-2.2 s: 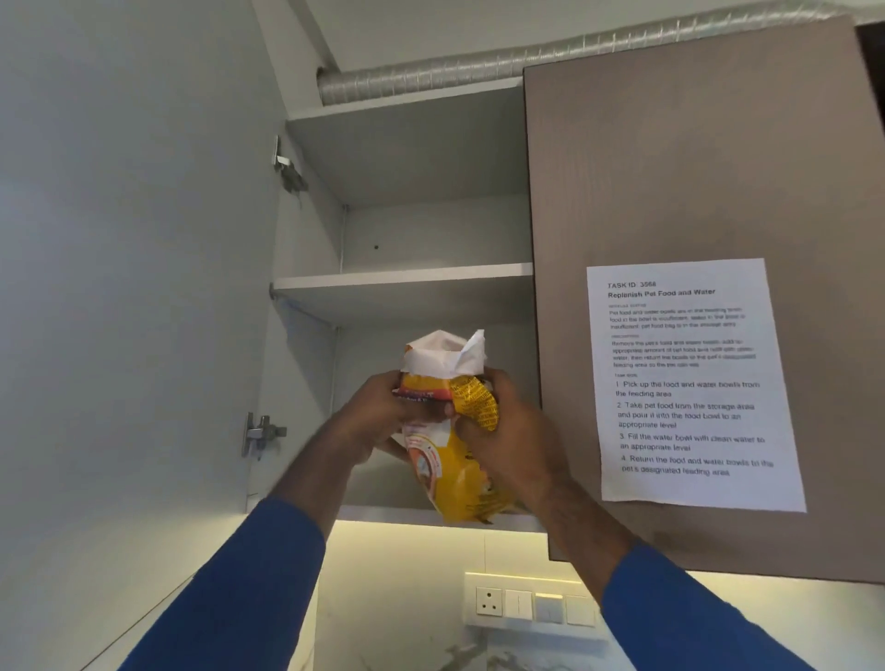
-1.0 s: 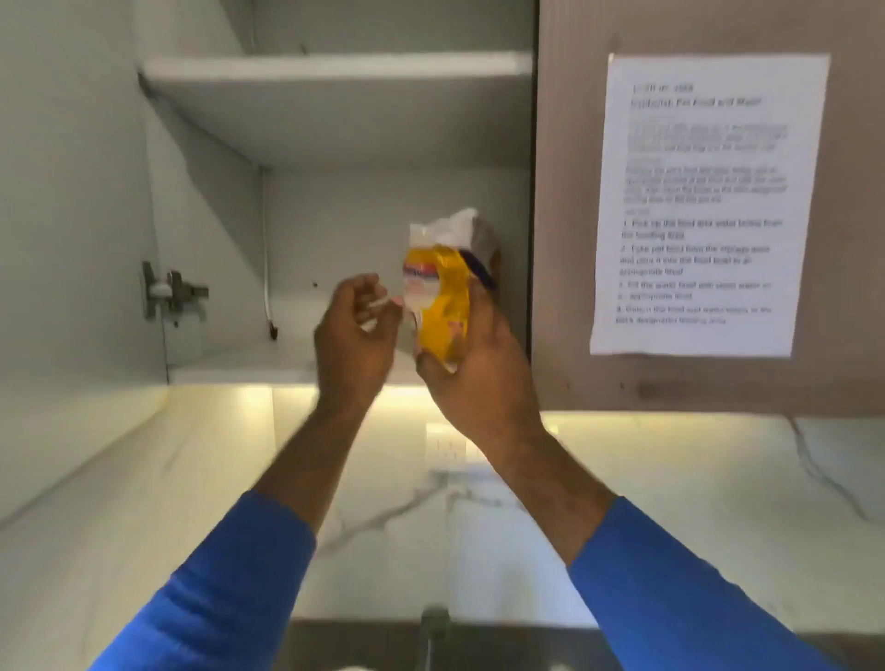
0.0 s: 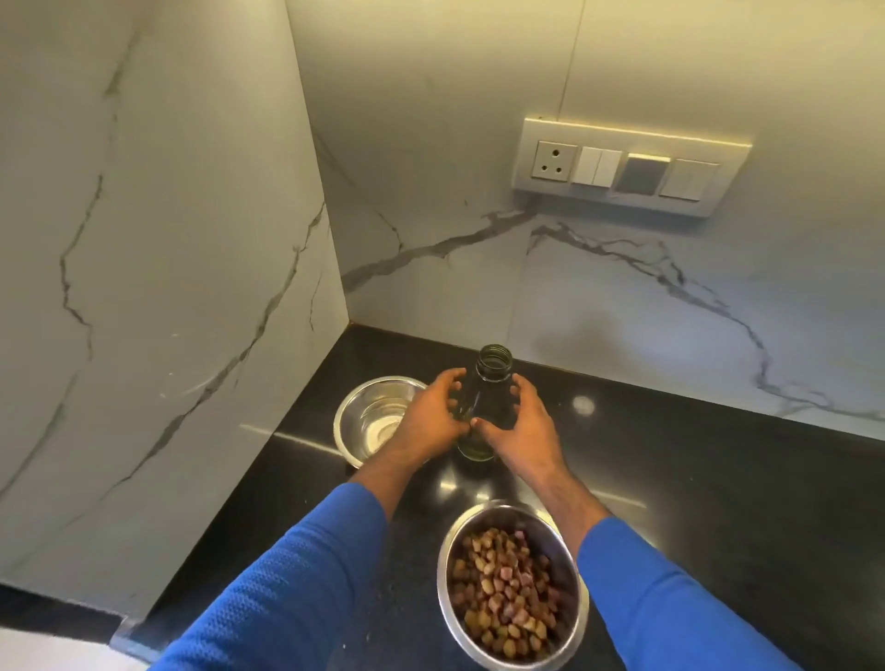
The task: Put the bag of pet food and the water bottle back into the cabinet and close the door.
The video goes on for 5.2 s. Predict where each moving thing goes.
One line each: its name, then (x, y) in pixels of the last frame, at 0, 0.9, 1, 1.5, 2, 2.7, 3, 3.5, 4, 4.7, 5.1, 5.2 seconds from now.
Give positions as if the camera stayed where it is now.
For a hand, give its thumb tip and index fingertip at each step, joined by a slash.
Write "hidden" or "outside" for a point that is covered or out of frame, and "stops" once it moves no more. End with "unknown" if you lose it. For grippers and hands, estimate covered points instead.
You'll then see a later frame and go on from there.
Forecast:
green translucent water bottle: (485, 404) (518, 210) hidden hidden hidden hidden hidden hidden hidden hidden hidden hidden
left hand: (473, 430)/(462, 372) (463, 302)/(446, 197) (375, 132)/(346, 20) outside outside outside outside unknown
right hand: (470, 423)/(514, 372) (449, 265)/(516, 208) (430, 142)/(523, 85) unknown

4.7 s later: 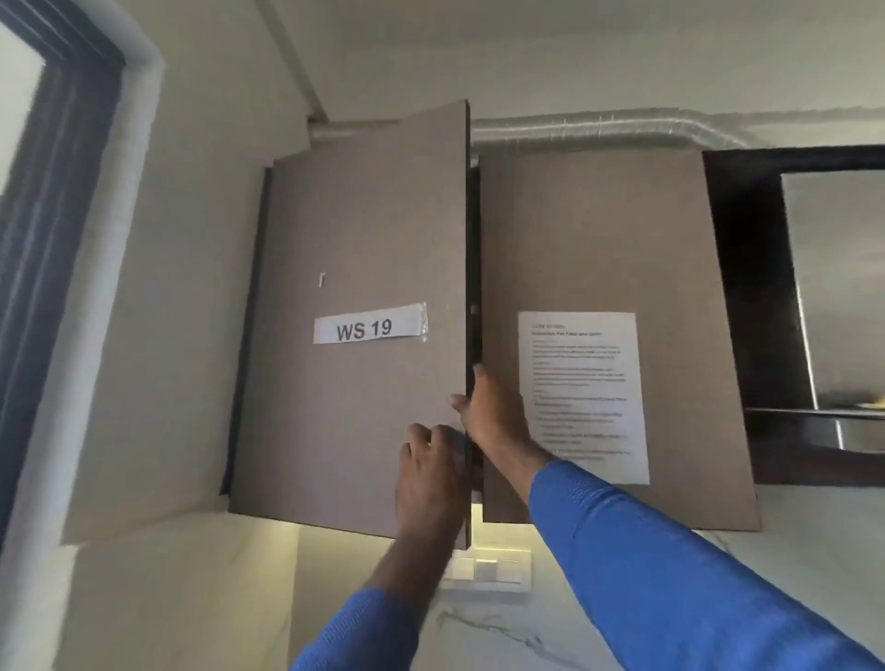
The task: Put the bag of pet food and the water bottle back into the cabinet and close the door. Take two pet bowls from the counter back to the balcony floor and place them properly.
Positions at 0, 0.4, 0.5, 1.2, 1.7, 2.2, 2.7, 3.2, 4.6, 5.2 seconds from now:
brown cabinet door labeled WS 19: (362, 325) (362, 337) (361, 337) (364, 464) (364, 464) hidden hidden hidden hidden hidden
left hand: (475, 469)/(453, 433) (468, 481)/(457, 431) (467, 480)/(456, 428) outside outside outside outside outside unknown
right hand: (453, 396)/(473, 371) (465, 405)/(468, 362) (466, 407)/(469, 364) outside outside outside outside outside unknown

